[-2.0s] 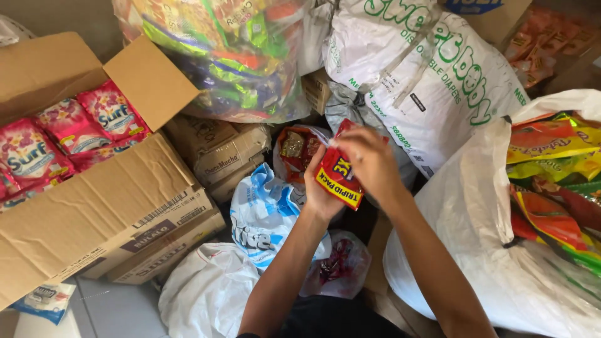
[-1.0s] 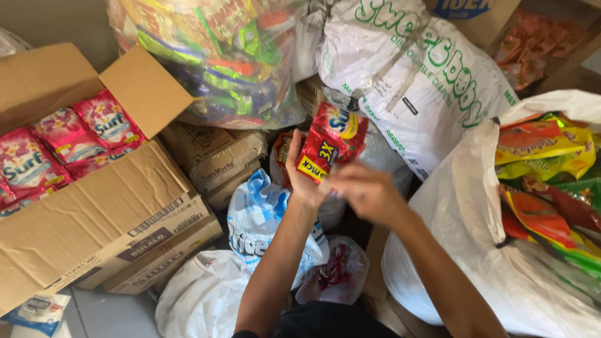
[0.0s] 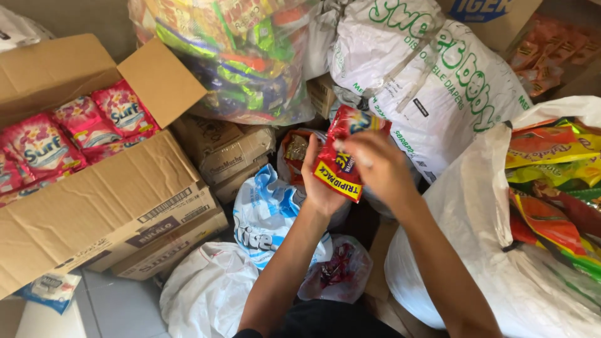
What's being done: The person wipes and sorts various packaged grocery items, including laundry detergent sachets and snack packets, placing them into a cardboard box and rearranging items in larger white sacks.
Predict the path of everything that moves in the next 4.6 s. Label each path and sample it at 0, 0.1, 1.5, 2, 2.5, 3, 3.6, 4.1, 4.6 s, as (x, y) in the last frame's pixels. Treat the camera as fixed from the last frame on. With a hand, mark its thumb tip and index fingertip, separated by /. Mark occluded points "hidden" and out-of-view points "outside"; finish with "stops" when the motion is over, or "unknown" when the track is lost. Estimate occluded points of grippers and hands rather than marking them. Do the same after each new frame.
red Surf triple-pack sachet: (349, 153) (348, 140) (211, 160) (169, 150) (153, 139) (96, 161) outside (117, 144) (121, 146)
crumpled white tissue: (342, 147) (335, 178) (240, 133) (205, 120) (196, 141) (157, 161) (68, 85) (133, 115) (131, 128)
left hand: (311, 135)/(351, 132) (313, 145)/(343, 141) (207, 176)/(196, 175) (153, 160)/(153, 169) (142, 157)/(128, 161) (96, 177)/(50, 145) outside (95, 158)/(86, 139) (113, 162)/(112, 135)
right hand: (347, 155)/(340, 148) (319, 176)/(313, 176) (219, 167)/(206, 124) (173, 133)/(167, 119) (168, 128)/(179, 117) (124, 162)/(123, 141) (32, 91)/(19, 72) (127, 135)/(122, 121) (129, 141)/(118, 132)

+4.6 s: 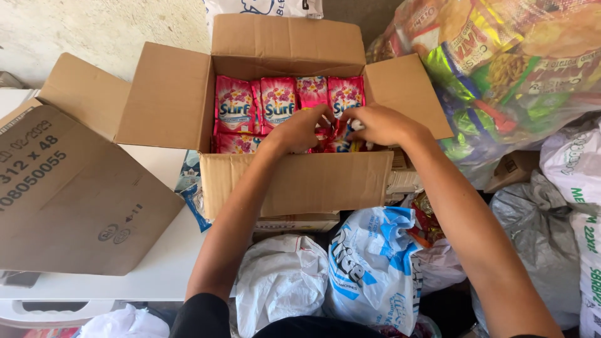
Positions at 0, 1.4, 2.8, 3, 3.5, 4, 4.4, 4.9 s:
red Surf triple-pack sachet: (336, 137) (348, 141) hidden hidden hidden hidden hidden hidden
crumpled white tissue: (360, 130) (389, 148) outside outside outside (412, 312) (431, 317) (439, 337)
pink Surf detergent sachet: hidden hidden hidden hidden hidden (433, 303) (434, 309) (445, 324)
left hand: (319, 144)/(331, 122) (335, 149)/(338, 147) outside outside outside (430, 299)/(434, 288) (426, 306)/(435, 295) (425, 315)/(425, 315)
right hand: (353, 140)/(345, 126) (398, 146)/(373, 129) outside outside outside/(467, 335) (409, 311)/(417, 308) (434, 319)/(432, 315) (443, 332)/(443, 328)

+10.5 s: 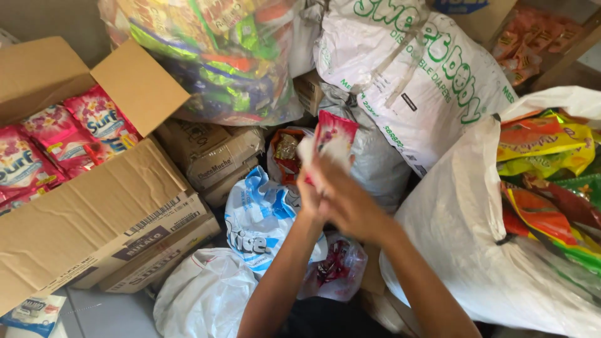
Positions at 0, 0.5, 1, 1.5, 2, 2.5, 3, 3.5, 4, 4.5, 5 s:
crumpled white tissue: (315, 155) (312, 171) (344, 125) (367, 111) (332, 111) (260, 146) (275, 149) (295, 153) (314, 150) (354, 119) (324, 166)
pink Surf detergent sachet: (331, 148) (317, 152) (347, 143) (347, 155) (316, 150) (215, 188) (224, 158) (289, 133) (325, 146) (344, 162) (320, 148)
left hand: (311, 158)/(324, 158) (294, 165)/(311, 152) (322, 147)/(345, 150) (327, 145)/(351, 143) (303, 150)/(315, 141) (205, 202)/(193, 171) (220, 182)/(205, 147) (267, 142)/(272, 104) (301, 148)/(322, 142) (327, 155)/(340, 144) (299, 153)/(316, 144)
right hand: (320, 204)/(312, 164) (305, 222)/(299, 177) (333, 170)/(334, 133) (353, 148)/(357, 111) (326, 137)/(329, 104) (271, 148)/(272, 133) (234, 184)/(231, 172) (294, 193)/(285, 169) (321, 185)/(311, 157) (351, 152)/(344, 132) (327, 198)/(314, 178)

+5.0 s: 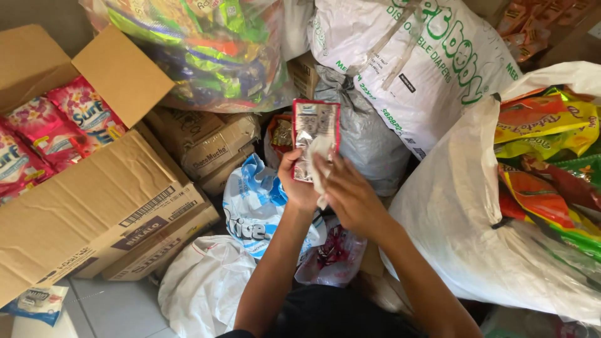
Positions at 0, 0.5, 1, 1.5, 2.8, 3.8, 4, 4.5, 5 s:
crumpled white tissue: (320, 160) (357, 137) (353, 122) (316, 167) (335, 171) (306, 159) (318, 139) (324, 133) (368, 155)
pink Surf detergent sachet: (316, 141) (336, 159) (336, 163) (330, 143) (325, 144) (317, 141) (322, 141) (298, 131) (342, 144)
left hand: (295, 147)/(312, 137) (320, 168)/(342, 139) (321, 153)/(332, 126) (289, 137)/(330, 130) (307, 152)/(321, 135) (276, 135)/(310, 134) (285, 131)/(316, 127) (294, 124)/(295, 116) (342, 137)/(316, 104)
right hand: (323, 192)/(310, 172) (352, 156)/(348, 140) (345, 152)/(337, 129) (311, 199)/(297, 178) (334, 198)/(324, 184) (310, 212)/(294, 176) (314, 182)/(306, 151) (325, 177)/(319, 165) (350, 153)/(354, 157)

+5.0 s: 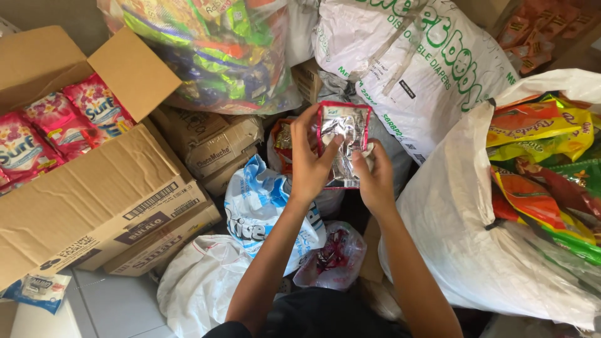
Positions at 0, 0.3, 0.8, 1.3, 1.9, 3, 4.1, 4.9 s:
crumpled white tissue: (368, 156) (348, 156) (335, 129) (306, 128) (158, 153) (108, 119) (352, 164) (375, 229)
pink Surf detergent sachet: (343, 145) (340, 145) (337, 156) (270, 157) (119, 154) (87, 123) hidden hidden
left hand: (343, 138)/(319, 105) (341, 141)/(343, 104) (306, 147)/(334, 143) (253, 159)/(263, 145) (98, 161)/(56, 144) (101, 144)/(69, 109) (333, 163)/(340, 148) (360, 226)/(367, 217)
right hand: (351, 154)/(354, 158) (342, 163)/(335, 160) (330, 146)/(323, 142) (312, 122)/(303, 108) (127, 152)/(131, 143) (110, 136)/(80, 112) (351, 152)/(348, 146) (377, 222)/(378, 218)

